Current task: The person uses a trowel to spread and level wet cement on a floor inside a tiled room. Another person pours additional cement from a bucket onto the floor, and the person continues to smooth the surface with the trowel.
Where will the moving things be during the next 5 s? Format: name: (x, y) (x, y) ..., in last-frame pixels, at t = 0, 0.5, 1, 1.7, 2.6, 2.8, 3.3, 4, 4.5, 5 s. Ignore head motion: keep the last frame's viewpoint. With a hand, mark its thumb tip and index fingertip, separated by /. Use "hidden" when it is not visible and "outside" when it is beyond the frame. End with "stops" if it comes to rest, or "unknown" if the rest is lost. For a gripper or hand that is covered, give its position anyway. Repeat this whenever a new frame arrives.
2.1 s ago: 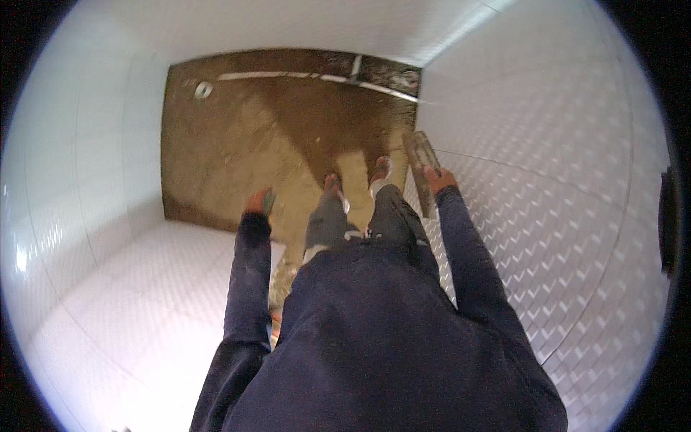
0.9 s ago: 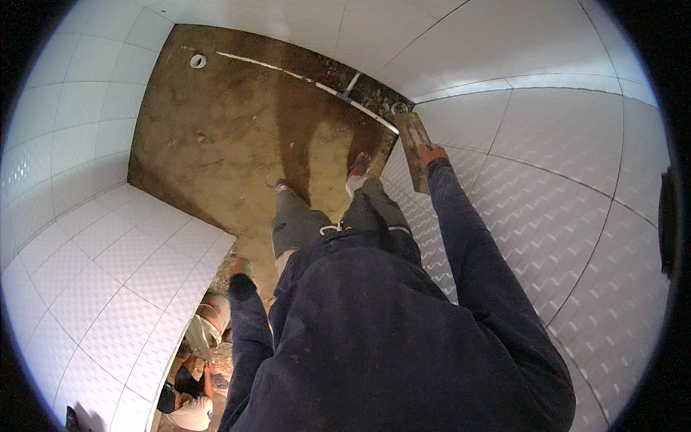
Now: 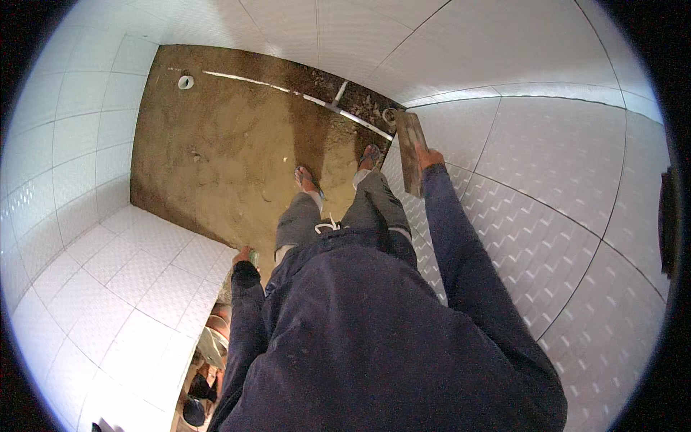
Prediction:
rectangular metal trowel: (411, 151) (389, 204) (352, 299) (305, 328) (265, 288) (245, 284) (209, 228) (157, 175) (127, 133) (125, 194)
green tape measure: (254, 257) (194, 197) (213, 167) (233, 169) (251, 98) (263, 102) (260, 39) (284, 24) (298, 113) (228, 120)
left hand: (247, 246)/(245, 249) (204, 202)/(203, 186) (223, 164)/(217, 158) (245, 160)/(241, 163) (266, 86)/(260, 92) (283, 102)/(275, 100) (279, 40)/(270, 41) (300, 27)/(294, 27) (301, 129)/(301, 118) (233, 133)/(232, 120)
right hand: (411, 152)/(421, 152) (393, 204)/(406, 210) (349, 300)/(354, 308) (305, 328)/(302, 334) (261, 286)/(259, 291) (246, 291)/(241, 289) (206, 232)/(205, 240) (158, 177)/(153, 181) (126, 138)/(120, 134) (123, 198)/(119, 194)

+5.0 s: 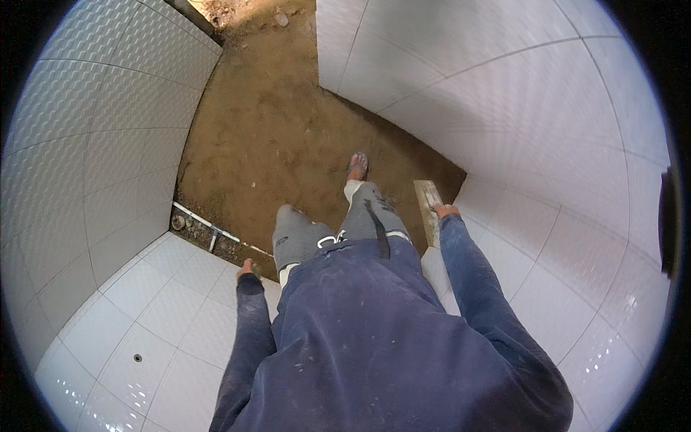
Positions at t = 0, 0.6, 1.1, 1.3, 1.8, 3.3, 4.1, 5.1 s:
rectangular metal trowel: (431, 208) (413, 189) (409, 192) (417, 227) (414, 263) (435, 286) (468, 250) (486, 150)
green tape measure: (255, 268) (237, 241) (245, 269) (231, 296) (243, 293) (252, 287) (317, 302) (414, 276)
left hand: (249, 256)/(254, 264) (231, 235)/(236, 238) (235, 261)/(239, 270) (221, 286)/(230, 291) (242, 287)/(238, 289) (250, 281)/(245, 285) (311, 293)/(311, 301) (406, 275)/(402, 284)
right hand: (433, 208)/(443, 210) (415, 193)/(427, 191) (413, 187)/(419, 199) (415, 223)/(426, 226) (416, 261)/(428, 263) (439, 286)/(437, 294) (468, 245)/(477, 245) (487, 151)/(493, 141)

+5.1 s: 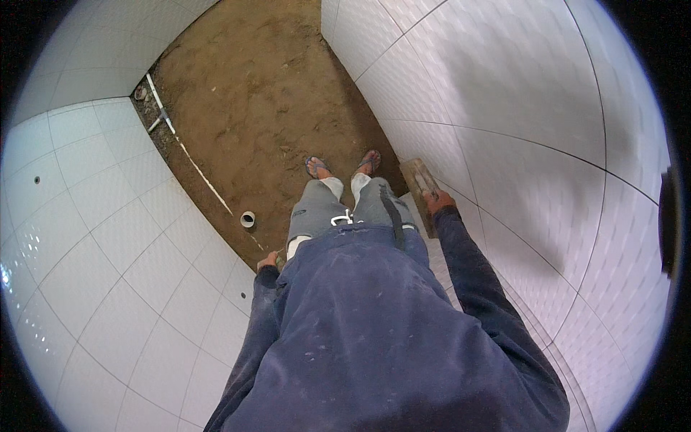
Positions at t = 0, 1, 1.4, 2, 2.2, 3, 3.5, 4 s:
rectangular metal trowel: (422, 192) (374, 139) (284, 88) (286, 61) (273, 103) (279, 117) (266, 153) (259, 171)
green tape measure: (280, 260) (242, 261) (178, 242) (157, 196) (123, 173) (111, 154) (103, 140) (104, 122)
left hand: (272, 252)/(265, 260) (232, 252)/(239, 256) (166, 224)/(178, 221) (154, 178)/(162, 184) (118, 162)/(125, 165) (135, 102)/(138, 106) (104, 132)/(107, 134) (110, 108)/(112, 114)
right hand: (421, 192)/(436, 190) (367, 132)/(390, 129) (294, 81)/(315, 78) (283, 62)/(305, 70) (266, 101)/(287, 107) (275, 115)/(288, 122) (263, 146)/(281, 162) (260, 169)/(276, 184)

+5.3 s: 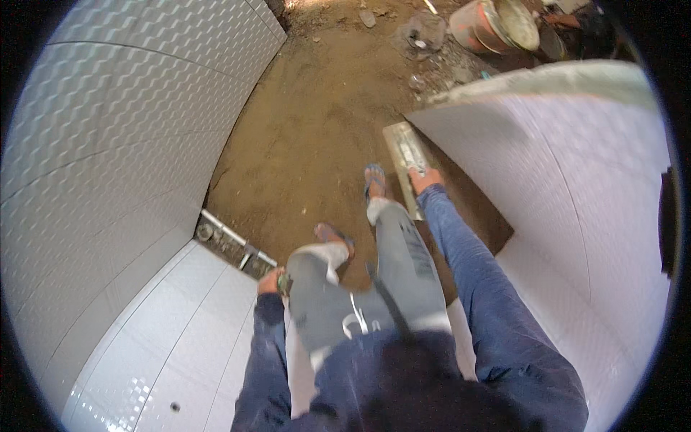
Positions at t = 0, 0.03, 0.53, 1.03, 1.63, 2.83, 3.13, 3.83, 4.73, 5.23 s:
rectangular metal trowel: (409, 164) (399, 156) (346, 100) (329, 123) (295, 133) (261, 173) (240, 195) (314, 144) (376, 159) (413, 161)
green tape measure: (284, 283) (287, 279) (316, 185) (271, 149) (236, 170) (289, 168) (282, 172) (264, 159) (318, 128) (318, 129)
left hand: (282, 280)/(283, 274) (286, 273)/(287, 268) (306, 178)/(313, 177) (259, 146)/(266, 139) (225, 173)/(230, 162) (274, 165)/(290, 163) (269, 171)/(283, 167) (252, 160)/(260, 151) (307, 125)/(318, 121) (308, 126)/(317, 126)
right hand: (409, 167)/(425, 167) (399, 158)/(414, 159) (344, 104)/(355, 105) (327, 126)/(335, 127) (300, 137)/(310, 134) (265, 177)/(274, 168) (254, 201)/(260, 191) (315, 145)/(324, 144) (375, 163)/(380, 168) (406, 164)/(408, 171)

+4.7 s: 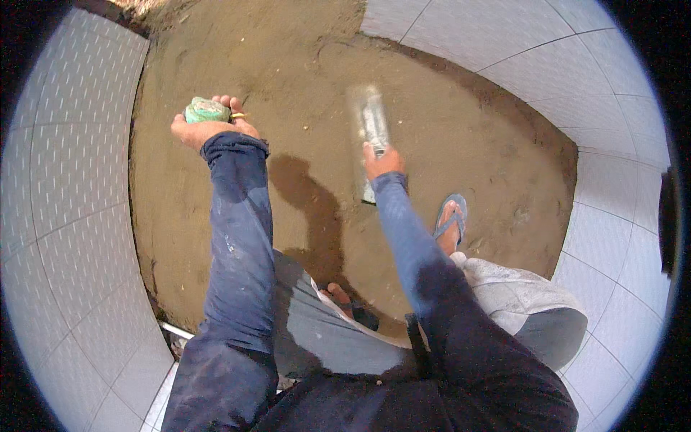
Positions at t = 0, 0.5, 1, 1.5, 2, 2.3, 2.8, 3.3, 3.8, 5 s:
rectangular metal trowel: (373, 135) (436, 113) (480, 129) (482, 106) (430, 90) (395, 98) (270, 287) (268, 282) (361, 156) (373, 139)
green tape measure: (207, 112) (212, 117) (297, 89) (366, 31) (322, 302) (315, 344) (343, 297) (319, 311) hidden (325, 303)
left hand: (177, 118)/(199, 99) (187, 122)/(207, 111) (280, 76)/(306, 72) (320, 2)/(359, 19) (280, 359)/(296, 358) (319, 344)/(313, 348) (356, 287)/(327, 288) (321, 277)/(298, 279) (313, 274)/(292, 274) (336, 292)/(323, 292)
right hand: (373, 142)/(387, 150) (429, 121)/(436, 135) (493, 138)/(506, 143) (497, 125)/(505, 111) (452, 97)/(449, 79) (422, 130)/(407, 108) (298, 299)/(292, 287) (302, 289)/(291, 276) (382, 184)/(371, 156) (399, 172)/(383, 138)

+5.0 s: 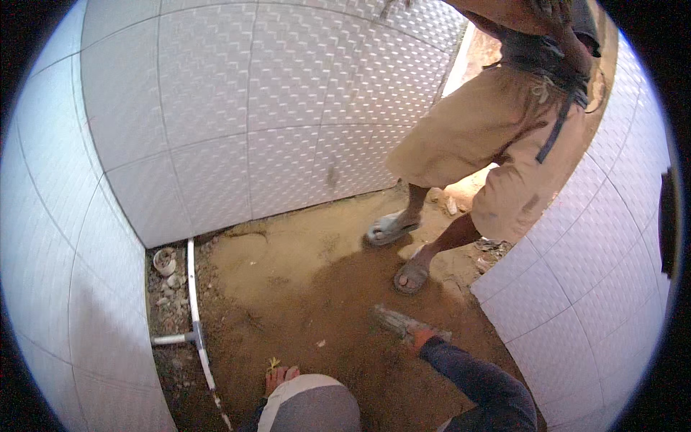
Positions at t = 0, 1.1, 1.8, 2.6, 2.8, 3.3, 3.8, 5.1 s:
rectangular metal trowel: (408, 325) (426, 319) (345, 309) (273, 294) (250, 289) (226, 302) (214, 271) (210, 253)
green tape measure: (283, 374) (300, 378) (234, 380) (201, 365) stops
left hand: (297, 377)/(295, 366) (309, 383)/(301, 365) (241, 384)/(226, 373) (199, 365)/(192, 361) (196, 361)/(189, 358) (202, 358)/(192, 353) stops
right hand: (405, 347)/(410, 331) (428, 338)/(431, 322) (347, 336)/(353, 320) (259, 310)/(270, 303) (241, 307)/(250, 305) (237, 314)/(243, 301) (220, 279)/(229, 268) (208, 261)/(223, 258)

